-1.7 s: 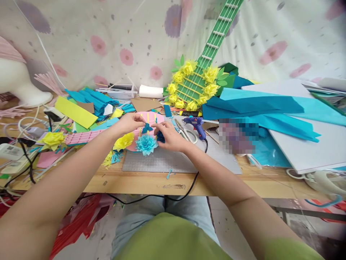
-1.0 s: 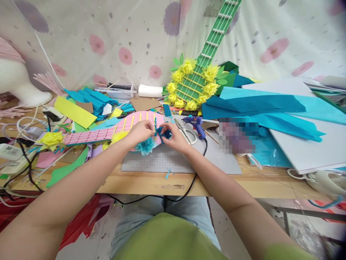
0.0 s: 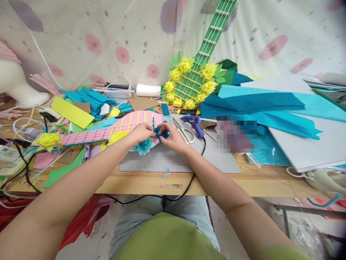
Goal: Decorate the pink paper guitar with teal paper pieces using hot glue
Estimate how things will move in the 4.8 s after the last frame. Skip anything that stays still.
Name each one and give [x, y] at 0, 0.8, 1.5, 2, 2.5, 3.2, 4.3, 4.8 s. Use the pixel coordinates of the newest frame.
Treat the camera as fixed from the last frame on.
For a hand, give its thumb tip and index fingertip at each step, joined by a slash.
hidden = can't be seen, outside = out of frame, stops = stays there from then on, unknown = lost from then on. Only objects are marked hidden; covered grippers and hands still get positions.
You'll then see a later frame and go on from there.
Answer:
blue hot glue gun: [195, 123] [195, 123] [195, 123] [195, 123] [194, 122] [187, 119] [181, 124] [182, 123]
small teal paper leaf: [156, 131] [155, 130] hidden hidden [140, 123] [150, 119] [154, 121] [154, 121]
left hand: [156, 135]/[154, 134] [153, 130]/[153, 133] [138, 125]/[137, 125] [142, 132]/[138, 131] [141, 125]/[138, 123] [150, 123]/[150, 119] stops
right hand: [162, 137]/[157, 128] [162, 138]/[157, 128] [161, 138]/[157, 128] [178, 136]/[178, 134] [190, 127]/[197, 129] [181, 123]/[181, 128] [173, 129]/[173, 130] [174, 129]/[174, 129]

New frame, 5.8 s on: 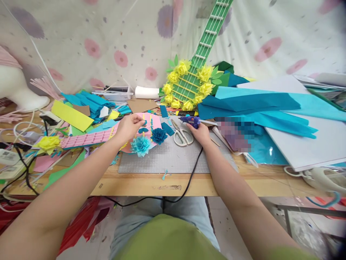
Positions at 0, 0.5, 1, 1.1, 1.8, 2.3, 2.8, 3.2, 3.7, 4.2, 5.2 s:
small teal paper leaf: [144, 123] [143, 125] [136, 125] [137, 125] [145, 131] [153, 135] [152, 133] [153, 133] [153, 133] [154, 132] hidden
left hand: [145, 122]/[144, 124] [145, 125]/[142, 127] [136, 125]/[136, 126] [136, 125]/[136, 126] [145, 134]/[142, 125] [150, 136]/[147, 127] [151, 135]/[147, 129] [151, 137]/[148, 130] [152, 136]/[149, 129] [152, 136]/[151, 130] [152, 132]/[150, 130]
right hand: [186, 124]/[190, 126] [180, 138]/[185, 135] [153, 141]/[149, 137] [154, 142]/[148, 138] [157, 137]/[155, 136] [159, 138]/[155, 133] [159, 137]/[155, 133] [159, 138]/[155, 133] [159, 138]/[154, 132] [159, 137]/[155, 132] [153, 136]/[154, 125]

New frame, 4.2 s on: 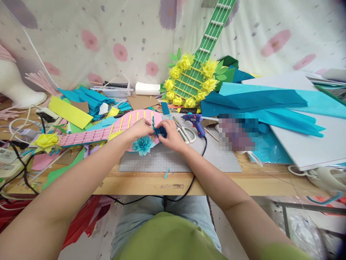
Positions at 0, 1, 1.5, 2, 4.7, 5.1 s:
left hand: [154, 134]/[152, 127] [154, 130]/[152, 128] [151, 127]/[148, 124] [153, 126]/[149, 125] [155, 131]/[153, 132] [150, 124]/[148, 119]
right hand: [160, 135]/[156, 130] [155, 134]/[155, 122] [156, 135]/[155, 123] [157, 135]/[154, 123] [184, 133]/[181, 124] [187, 132]/[183, 124]

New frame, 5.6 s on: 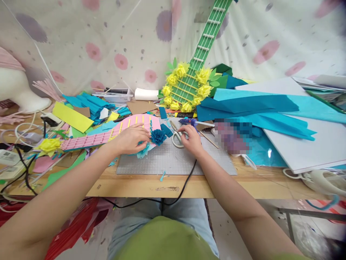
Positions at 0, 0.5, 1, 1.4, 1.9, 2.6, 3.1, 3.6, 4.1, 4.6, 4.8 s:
left hand: [146, 142]/[150, 144] [154, 145]/[153, 147] [152, 141]/[157, 143] [151, 141]/[151, 145] [147, 133]/[147, 137] [149, 127]/[156, 130] [157, 134]/[159, 134] [157, 129]/[160, 126] [159, 129]/[158, 125] [150, 120]/[149, 119] [139, 122]/[137, 122]
right hand: [184, 136]/[178, 134] [196, 130]/[192, 132] [197, 134]/[196, 138] [199, 133]/[197, 137] [189, 139]/[189, 142] [162, 135]/[159, 134] [165, 134]/[163, 134] [160, 132]/[163, 127] [164, 129]/[167, 126] [167, 130]/[170, 127] [177, 135]/[178, 134]

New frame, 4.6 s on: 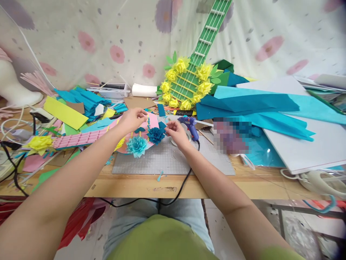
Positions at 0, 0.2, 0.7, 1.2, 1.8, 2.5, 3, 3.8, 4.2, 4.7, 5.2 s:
blue hot glue gun: [190, 124] [190, 124] [190, 124] [189, 124] [193, 121] [165, 126] [160, 129] [162, 125] [183, 118] [191, 125] [192, 125]
left hand: [147, 118]/[147, 117] [135, 120]/[133, 120] [138, 134]/[138, 127] [137, 128]/[137, 125] [139, 125]/[135, 123] [140, 129]/[135, 128] [138, 127]/[137, 126] [138, 129]/[137, 128] [136, 128]/[133, 127] [139, 126]/[134, 124] [140, 128]/[135, 128]
right hand: [165, 128]/[168, 125] [175, 134]/[177, 133] [188, 131]/[196, 129] [185, 129]/[190, 127] [187, 126]/[189, 126] [160, 132]/[162, 130] [157, 135]/[157, 130] [157, 131]/[158, 127] [178, 121]/[181, 121] [186, 128]/[192, 129] [192, 132]/[200, 129]

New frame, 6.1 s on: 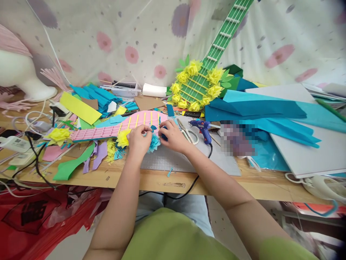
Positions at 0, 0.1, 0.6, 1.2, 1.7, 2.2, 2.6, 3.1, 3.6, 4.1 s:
small teal paper leaf: [154, 128] [154, 129] [154, 128] [158, 132] [161, 132] [162, 131] [162, 130] [162, 131] [163, 130] hidden
left hand: [149, 133]/[152, 133] [151, 133]/[154, 133] [149, 131]/[149, 130] [155, 133]/[155, 133] [159, 135]/[159, 136] [160, 135]/[161, 136] [162, 137]/[159, 133] [162, 137]/[159, 130] [161, 136]/[159, 129] [145, 124]/[142, 124]
right hand: [162, 137]/[159, 136] [164, 136]/[161, 136] [165, 136]/[159, 138] [165, 137]/[163, 136] [168, 135]/[165, 136] [168, 135]/[164, 135] [168, 135]/[165, 136] [168, 135]/[165, 136] [168, 135]/[164, 135] [177, 130]/[175, 131]

